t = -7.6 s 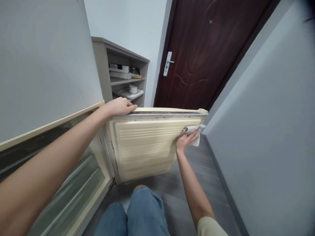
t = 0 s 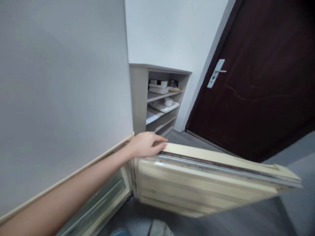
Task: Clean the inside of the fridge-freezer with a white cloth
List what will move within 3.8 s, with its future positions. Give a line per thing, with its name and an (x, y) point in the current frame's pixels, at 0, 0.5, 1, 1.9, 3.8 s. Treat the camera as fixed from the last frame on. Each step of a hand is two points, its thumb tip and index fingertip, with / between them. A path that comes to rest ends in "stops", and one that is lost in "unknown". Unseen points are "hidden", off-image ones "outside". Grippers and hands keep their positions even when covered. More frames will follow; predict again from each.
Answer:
freezer door with cream lining: (202, 187) (203, 185) (234, 233) outside hidden

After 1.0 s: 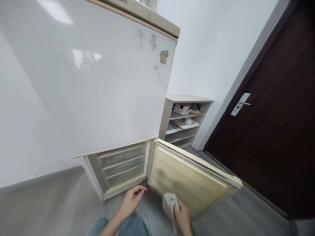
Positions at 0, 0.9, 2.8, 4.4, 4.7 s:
white cloth: (170, 206) (225, 189) (136, 199) (103, 180) (103, 171)
freezer door with cream lining: (190, 182) (187, 196) (131, 220) (117, 187) (119, 181)
left hand: (144, 189)/(147, 191) outside unknown
right hand: (177, 197)/(177, 199) (226, 183)/(228, 188) (141, 203)/(140, 194) (108, 181)/(106, 180) (108, 172)/(104, 171)

